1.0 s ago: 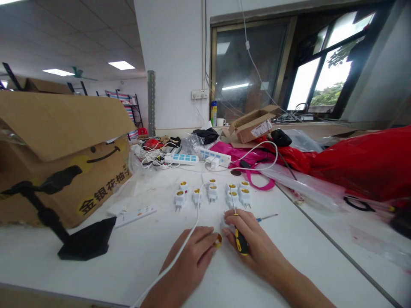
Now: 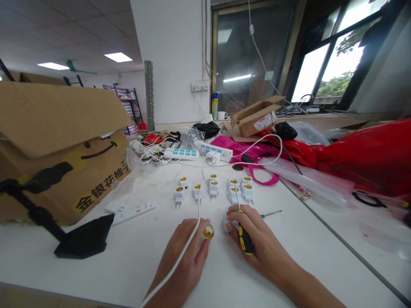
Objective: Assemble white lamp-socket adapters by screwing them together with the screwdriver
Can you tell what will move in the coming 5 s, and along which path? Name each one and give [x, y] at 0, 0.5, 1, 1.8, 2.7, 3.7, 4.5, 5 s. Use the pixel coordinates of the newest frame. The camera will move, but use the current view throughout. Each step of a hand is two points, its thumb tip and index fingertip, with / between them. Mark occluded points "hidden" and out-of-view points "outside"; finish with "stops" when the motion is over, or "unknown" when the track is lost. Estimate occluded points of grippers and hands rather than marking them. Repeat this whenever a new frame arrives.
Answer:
black and yellow screwdriver: [244, 236] [234, 215] [236, 212] [245, 209] [252, 205] [254, 209] [248, 215] [248, 215]
gold threaded socket shell: [209, 232] [215, 202] [219, 195] [224, 203] [232, 196] [230, 202] stops
white lamp-socket adapter: [227, 222] [225, 211] [228, 207] [229, 211] [226, 209] [226, 207] [226, 206] [224, 208]
left hand: [203, 238]/[211, 225] [214, 209]/[219, 197] [223, 201]/[223, 192] [231, 209]/[228, 200] [226, 217]/[228, 201] [229, 211]/[232, 200] [224, 209]/[230, 193] [223, 217]/[227, 200]
right hand: [233, 227]/[227, 223] [225, 213]/[221, 211] [224, 209]/[226, 212] [231, 204]/[228, 203] [237, 195]/[237, 199] [236, 199]/[238, 209] [239, 210]/[229, 205] [243, 215]/[227, 202]

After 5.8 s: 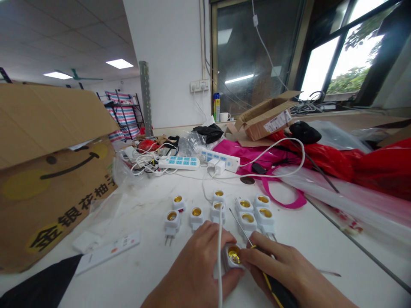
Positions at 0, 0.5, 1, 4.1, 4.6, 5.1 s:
black and yellow screwdriver: [270, 281] [283, 267] [280, 272] [270, 234] [278, 244] [280, 255]
gold threaded socket shell: [235, 255] [237, 255] [238, 255] [241, 261] [239, 256] [240, 268]
white lamp-socket adapter: [233, 259] [236, 259] [238, 260] [240, 268] [239, 259] [240, 272]
left hand: [234, 274]/[237, 248] [235, 267]/[239, 254] [239, 270]/[241, 265] outside/[248, 255] [240, 274]/[245, 245] [245, 286]/[247, 252]
right hand: [255, 290]/[234, 261] [256, 248]/[243, 238] [254, 248]/[238, 242] [245, 223]/[265, 249] [247, 231]/[264, 258] [244, 236]/[260, 259]

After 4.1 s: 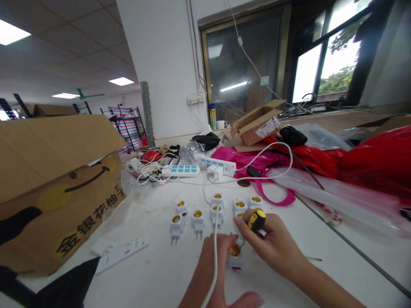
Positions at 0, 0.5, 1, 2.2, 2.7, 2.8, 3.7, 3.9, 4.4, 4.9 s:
black and yellow screwdriver: [255, 224] [259, 230] [260, 238] [267, 241] [261, 249] [260, 248] [267, 216] [262, 214] [258, 216] [256, 217]
gold threaded socket shell: [234, 250] [235, 248] [236, 258] [239, 268] stops
white lamp-socket adapter: [234, 256] [235, 251] [236, 261] [238, 272] stops
left hand: outside/[241, 245] [236, 263]/[239, 238] [239, 271]/[240, 242] [249, 299]/[249, 253] [251, 296]/[250, 254] [250, 292]/[250, 254] [194, 268]/[193, 259] outside/[189, 292] [188, 300]/[184, 295] [187, 296]/[184, 296]
right hand: [234, 216]/[252, 237] [236, 222]/[249, 242] [233, 227]/[247, 244] [242, 231]/[241, 234] [237, 243]/[234, 240] [236, 243]/[234, 241] [248, 202]/[254, 207] [244, 201]/[251, 206] [241, 204]/[246, 207] [239, 205]/[245, 211]

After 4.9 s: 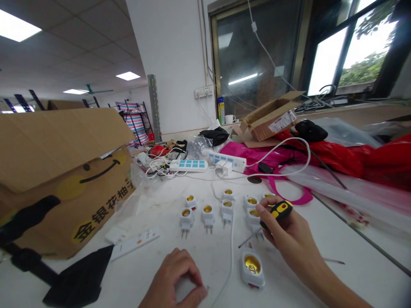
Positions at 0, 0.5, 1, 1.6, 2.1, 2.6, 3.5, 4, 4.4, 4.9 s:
small metal screw: [202, 287] [201, 272] [241, 221] [235, 221] [232, 220] [232, 220] [233, 220] [234, 221] stops
left hand: [198, 290]/[196, 289] [198, 272]/[198, 280] [241, 225]/[240, 225] [234, 224]/[237, 222] [232, 222]/[235, 220] [232, 223]/[234, 220] [233, 223]/[234, 220] [235, 224]/[235, 220] [237, 227]/[232, 221] [236, 226]/[232, 227]
right hand: [255, 203]/[260, 209] [255, 204]/[259, 208] [263, 198]/[267, 204] [257, 198]/[265, 207] [260, 198]/[268, 209] [258, 199]/[268, 210] [256, 197]/[265, 208] [257, 198]/[266, 208] [260, 197]/[265, 205] [262, 198]/[265, 206]

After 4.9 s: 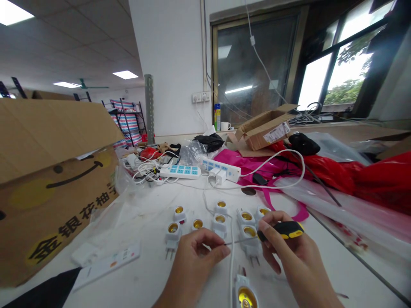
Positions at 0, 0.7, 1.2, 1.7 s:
black and yellow screwdriver: [275, 232] [283, 230] [298, 246] [285, 265]
gold threaded socket shell: [247, 299] [247, 299] [246, 303] [250, 307]
white lamp-socket adapter: [245, 296] [245, 296] [246, 306] outside
left hand: [228, 249]/[223, 248] [236, 262]/[228, 247] outside/[247, 291] outside/[251, 292]
right hand: [260, 218]/[262, 226] [267, 214]/[269, 223] [272, 223]/[278, 228] [257, 247]/[257, 252]

